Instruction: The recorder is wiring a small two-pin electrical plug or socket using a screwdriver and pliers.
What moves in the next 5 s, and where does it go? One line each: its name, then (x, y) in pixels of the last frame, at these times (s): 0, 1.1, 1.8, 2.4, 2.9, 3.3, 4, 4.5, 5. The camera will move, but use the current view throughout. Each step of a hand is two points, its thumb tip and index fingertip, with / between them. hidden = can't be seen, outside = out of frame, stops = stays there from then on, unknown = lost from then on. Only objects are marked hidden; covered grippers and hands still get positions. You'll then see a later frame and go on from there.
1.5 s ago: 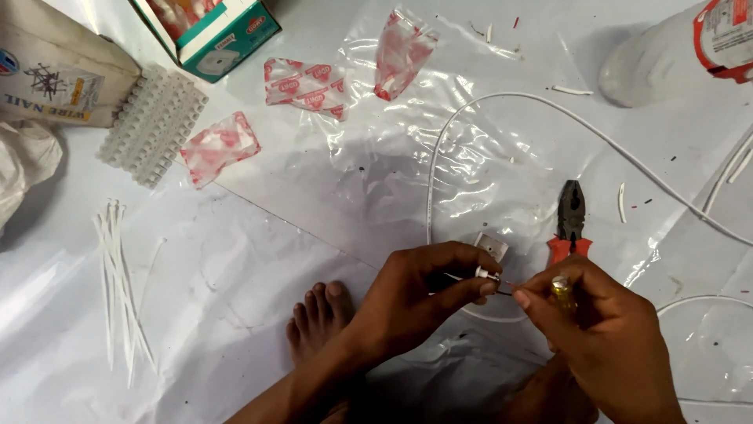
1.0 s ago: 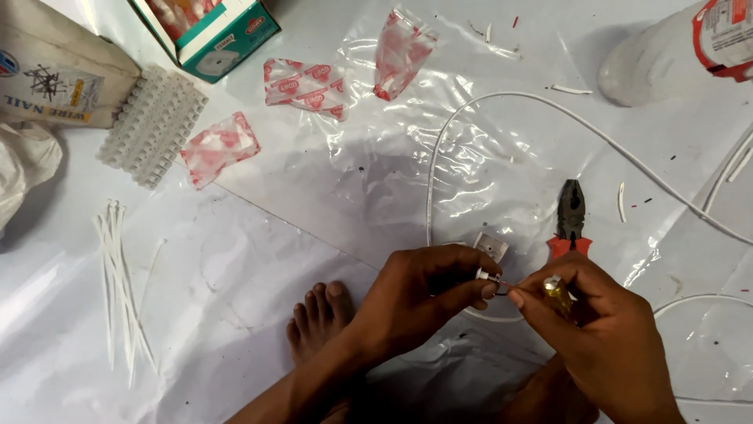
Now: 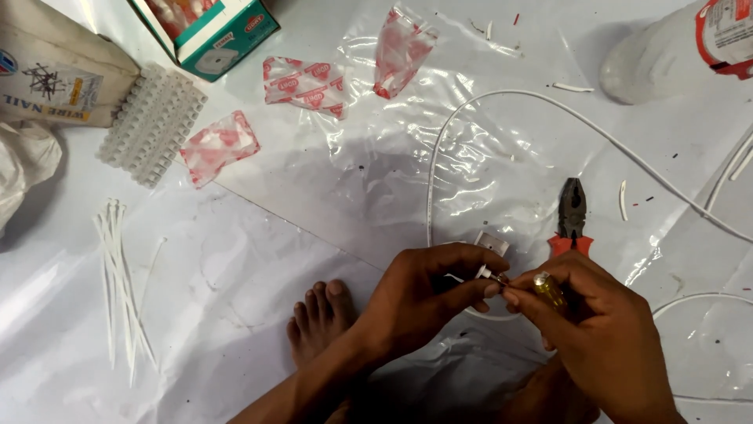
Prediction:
yellow tester screwdriver: (549, 291) (551, 294) (611, 241) (603, 245) (595, 248) (588, 248) (594, 251) stops
right hand: (514, 299)/(519, 290) (523, 298)/(517, 284) (615, 246)/(686, 190) (596, 246)/(679, 194) (592, 254)/(663, 200) (606, 252)/(647, 187) (612, 259)/(655, 177) (597, 252)/(629, 193) (581, 259)/(627, 188)

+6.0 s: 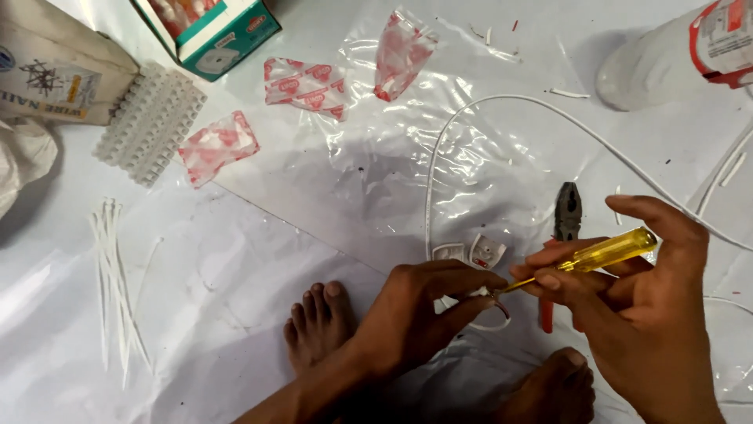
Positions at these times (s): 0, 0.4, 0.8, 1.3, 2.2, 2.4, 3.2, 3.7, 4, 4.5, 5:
yellow tester screwdriver: (584, 260) (669, 260) (619, 278) (596, 279) (598, 268) (645, 252) (505, 321) stops
white two-pin socket insert: (480, 292) (482, 278) (485, 282) (482, 285) (486, 288) (495, 280) (540, 275) (534, 280) (532, 288) (536, 302) (548, 287)
white socket casing half: (487, 251) (487, 251) (487, 251) (487, 251) (487, 251) (487, 251) (487, 251) (483, 254) (487, 253) (497, 252) (504, 270)
left hand: (487, 305)/(501, 279) (495, 289)/(506, 264) (498, 296)/(513, 263) (498, 303)/(515, 265) (498, 304)/(508, 272) (508, 296)/(521, 261) (438, 249)/(452, 227) (476, 273)/(476, 239) (478, 273)/(490, 247) (483, 265)/(498, 232) (501, 284)/(509, 243)
right hand: (556, 272)/(613, 207) (636, 244)/(717, 200) (590, 258)/(682, 202) (577, 264)/(664, 204) (561, 272)/(643, 217) (611, 247)/(672, 200) (545, 291)/(537, 266) (537, 295)/(526, 270) (535, 299)/(527, 277) (540, 307)/(539, 287) (548, 299)/(550, 273)

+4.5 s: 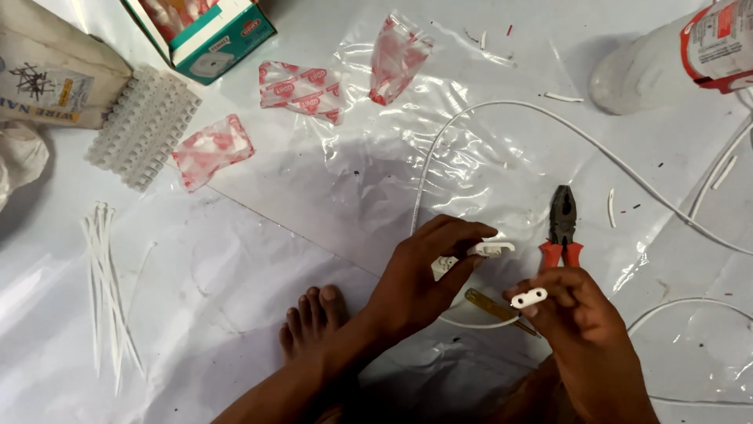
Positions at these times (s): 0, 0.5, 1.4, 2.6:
white two-pin socket insert: (528, 298) (540, 283) (520, 276) (512, 276)
white socket casing half: (491, 249) (497, 266) (512, 269) (506, 268)
left hand: (477, 262)/(491, 230) (494, 280)/(502, 241) (500, 302)/(518, 255) (507, 291)/(518, 261)
right hand: (532, 303)/(531, 284) (539, 295)/(541, 270) (531, 292)/(542, 260) (531, 288)/(538, 267)

